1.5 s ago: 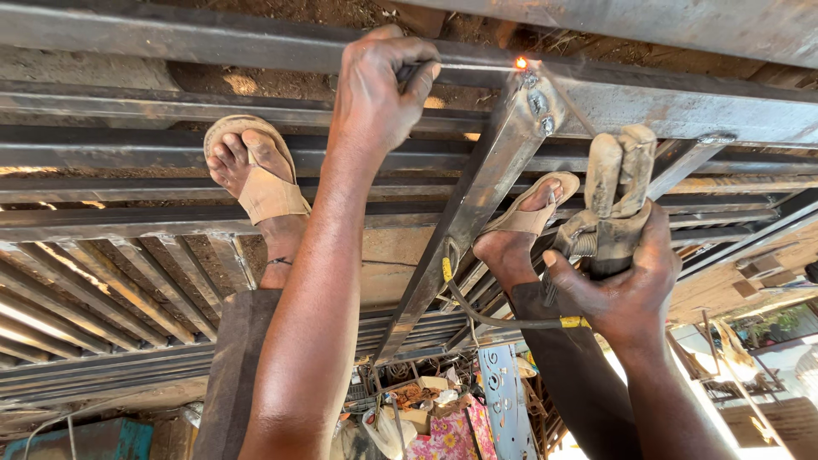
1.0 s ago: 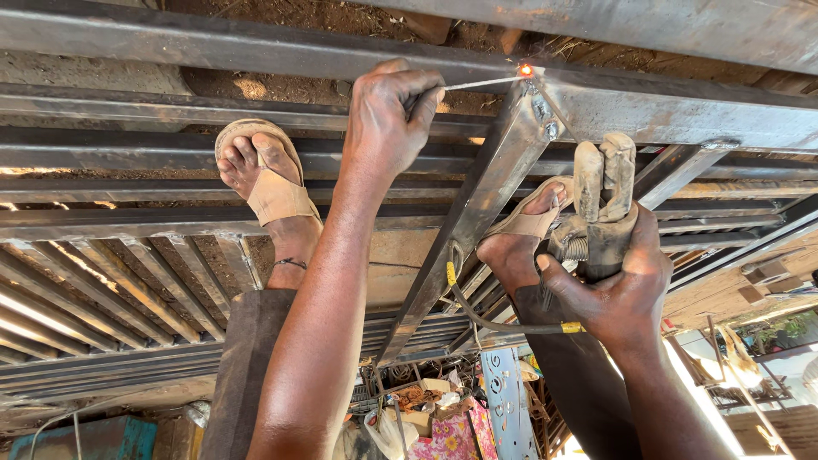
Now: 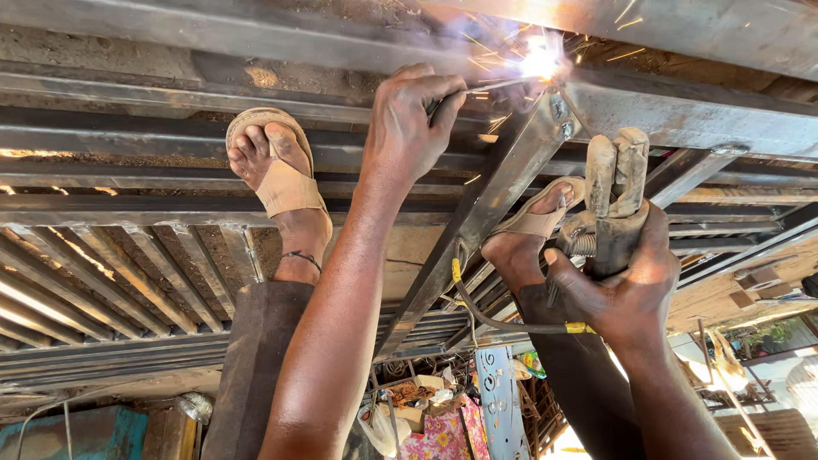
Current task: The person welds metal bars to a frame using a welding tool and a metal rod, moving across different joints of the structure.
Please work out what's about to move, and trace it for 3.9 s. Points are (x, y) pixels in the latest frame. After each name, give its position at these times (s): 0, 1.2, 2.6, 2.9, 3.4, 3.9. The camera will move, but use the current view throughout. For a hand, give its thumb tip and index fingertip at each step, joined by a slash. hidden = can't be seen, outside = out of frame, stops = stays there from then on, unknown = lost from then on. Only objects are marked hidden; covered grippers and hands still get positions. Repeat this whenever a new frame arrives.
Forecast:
welding electrode holder: (617, 204) (613, 202) (609, 191) (597, 186) stops
thin metal rod: (489, 86) (475, 91) (455, 64) (447, 63) stops
left hand: (460, 97)/(460, 82) (455, 97)/(453, 83) (415, 92)/(410, 95) (406, 92)/(405, 92) stops
right hand: (551, 252)/(614, 202) (548, 249)/(606, 201) (546, 238)/(610, 195) (534, 233)/(601, 191) (535, 226)/(603, 188) (538, 229)/(607, 186)

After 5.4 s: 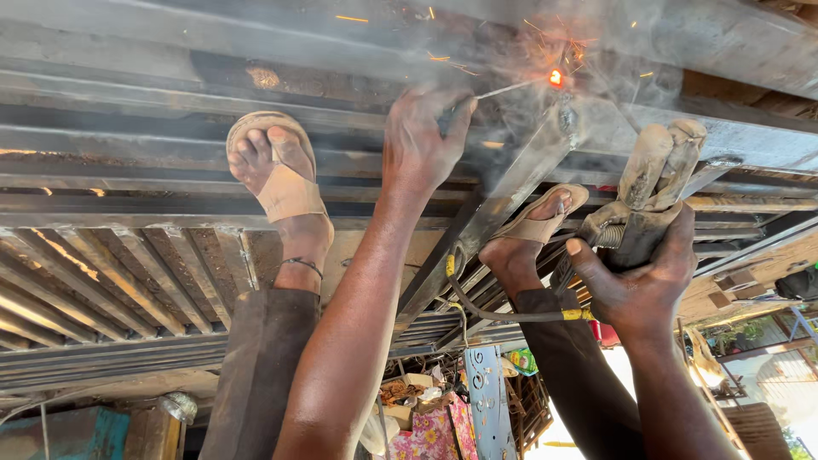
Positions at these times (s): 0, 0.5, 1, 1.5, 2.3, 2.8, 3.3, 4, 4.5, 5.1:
welding electrode holder: (652, 197) (658, 203) (645, 196) (634, 192) (627, 192) (625, 191) (636, 188) (650, 208) (653, 216) (646, 212)
thin metal rod: (501, 89) (509, 82) (513, 70) (511, 70) (493, 66) (507, 86) (506, 86) (505, 92) (509, 96) (511, 99)
left hand: (470, 101)/(464, 92) (471, 91)/(469, 84) (473, 69)/(471, 59) (475, 63)/(476, 60) (468, 82)/(466, 83) (475, 94)/(474, 88) (471, 99)/(472, 89) (473, 109)/(470, 105) (473, 118)/(470, 111) (479, 114)/(474, 103)
right hand: (573, 241)/(642, 207) (582, 247)/(641, 209) (573, 242)/(641, 191) (570, 238)/(628, 190) (566, 236)/(624, 190) (561, 235)/(622, 189) (575, 227)/(628, 183) (677, 193)/(634, 194) (620, 224)/(615, 205) (646, 206)/(625, 190)

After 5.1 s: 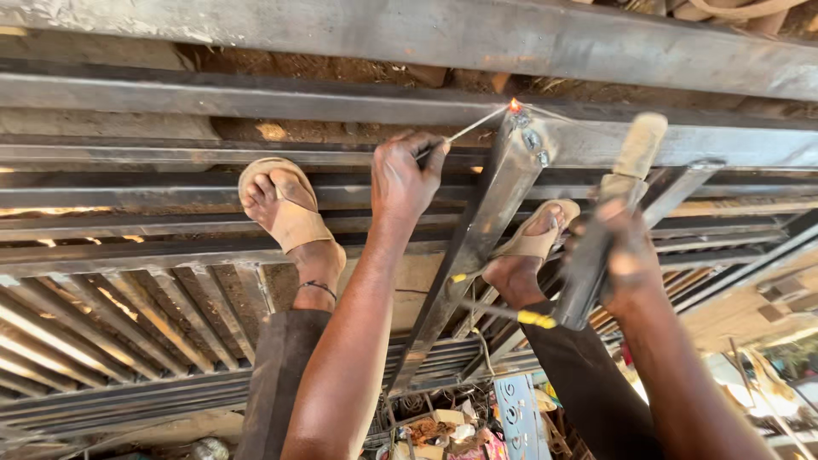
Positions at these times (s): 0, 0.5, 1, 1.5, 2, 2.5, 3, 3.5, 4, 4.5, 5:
welding electrode holder: (613, 215) (605, 215) (636, 196) (552, 216) (560, 201) (547, 205) (552, 202) (537, 203) (530, 204) (526, 201) (523, 200)
thin metal rod: (473, 125) (475, 134) (474, 130) (462, 142) (464, 135) (442, 132) (433, 126) (415, 117) (411, 115) (408, 112) (403, 113)
left hand: (446, 140)/(441, 131) (444, 153)/(440, 144) (440, 151)/(438, 142) (440, 151)/(441, 150) (440, 155)/(433, 150) (435, 153)/(434, 149) (410, 163)/(412, 185) (398, 158)/(399, 173) (392, 158)/(393, 176) (390, 158)/(391, 165) (385, 149)/(384, 168)
right hand: (609, 208)/(595, 196) (578, 225)/(606, 184) (577, 242)/(635, 188) (519, 257)/(563, 209) (525, 249)/(567, 202) (519, 249)/(561, 198) (520, 246)/(563, 201) (510, 244)/(547, 195) (507, 244)/(547, 195) (501, 240)/(540, 191) (498, 238)/(540, 191)

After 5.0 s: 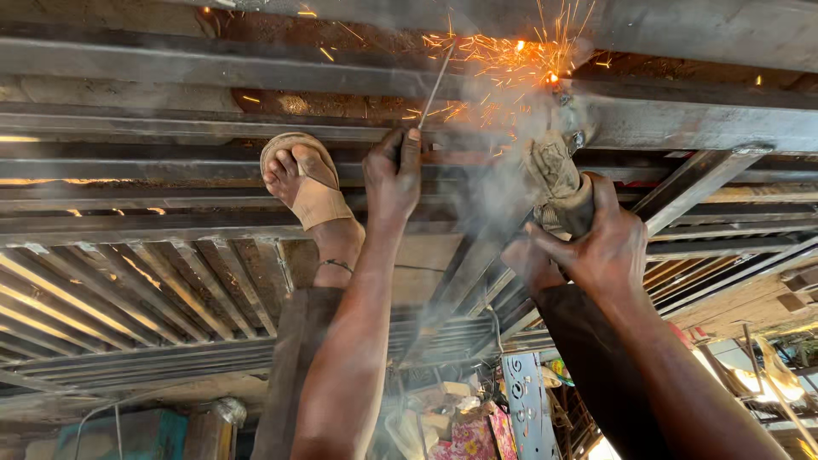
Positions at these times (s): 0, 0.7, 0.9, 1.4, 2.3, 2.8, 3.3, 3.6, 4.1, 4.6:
welding electrode holder: (559, 187) (525, 197) (511, 195) (512, 186) (509, 190) (506, 193) (514, 224) (585, 314) (640, 317) (631, 309)
thin metal rod: (435, 89) (428, 81) (427, 79) (422, 78) (420, 80) (421, 81) (435, 86) (496, 119) (514, 105) (513, 107)
left hand: (414, 128)/(412, 148) (413, 121)/(410, 138) (411, 120)/(403, 146) (400, 121)/(406, 140) (406, 122)/(404, 138) (405, 121)/(403, 144) (418, 131)/(409, 146) (460, 149)/(456, 138) (486, 134)/(478, 126) (492, 133)/(480, 139)
right hand: (529, 226)/(578, 177) (519, 238)/(549, 194) (504, 237)/(558, 176) (505, 224)/(534, 182) (503, 234)/(551, 170) (500, 239)/(535, 192) (509, 259)/(537, 212) (571, 346)/(601, 296) (628, 340)/(662, 295) (621, 338)/(655, 296)

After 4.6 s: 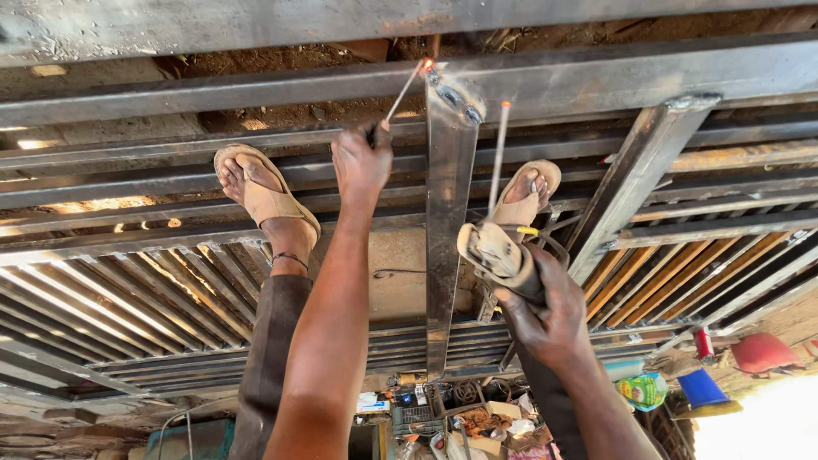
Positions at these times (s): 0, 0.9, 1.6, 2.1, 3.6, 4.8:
welding electrode holder: (501, 261) (622, 240) (604, 257) (678, 399) outside outside
thin metal rod: (401, 95) (410, 101) (390, 105) (249, 253) hidden hidden
left hand: (384, 119)/(381, 127) (398, 121)/(401, 136) (386, 122)/(353, 129) (250, 310)/(233, 319) unknown
right hand: (494, 291)/(522, 245) (601, 277)/(624, 233) (578, 293)/(607, 246) (659, 457)/(647, 372) outside outside

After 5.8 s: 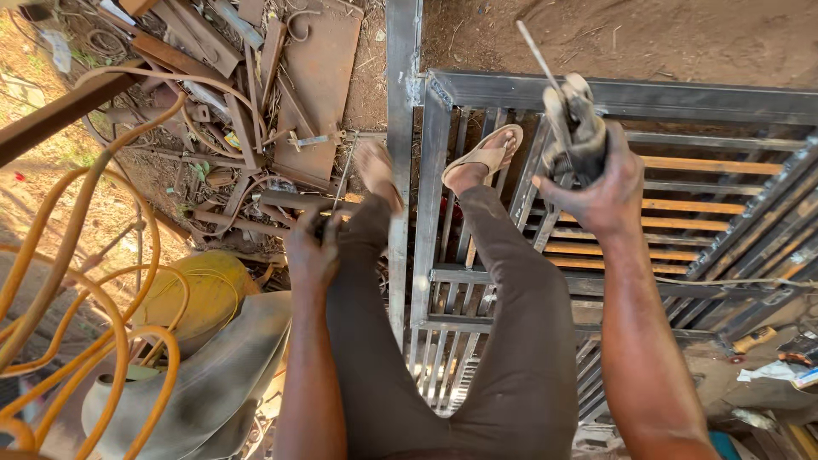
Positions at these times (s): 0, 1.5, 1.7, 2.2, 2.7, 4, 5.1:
welding electrode holder: (578, 133) (453, 86) (451, 91) (466, 70) (452, 56) (437, 43) (451, 49)
thin metal rod: (343, 181) (400, 62) (400, 63) (416, 75) (415, 74) (428, 77) (430, 79)
left hand: (339, 216)/(333, 207) (387, 63)/(389, 66) (388, 64)/(389, 68) (415, 85)/(417, 91) (414, 85)/(416, 91) (432, 87)/(440, 91) (434, 91)/(441, 94)
right hand: (535, 180)/(582, 134) (422, 107)/(456, 84) (419, 109)/(455, 89) (441, 103)/(471, 72) (433, 85)/(453, 58) (421, 72)/(441, 44) (435, 77)/(454, 54)

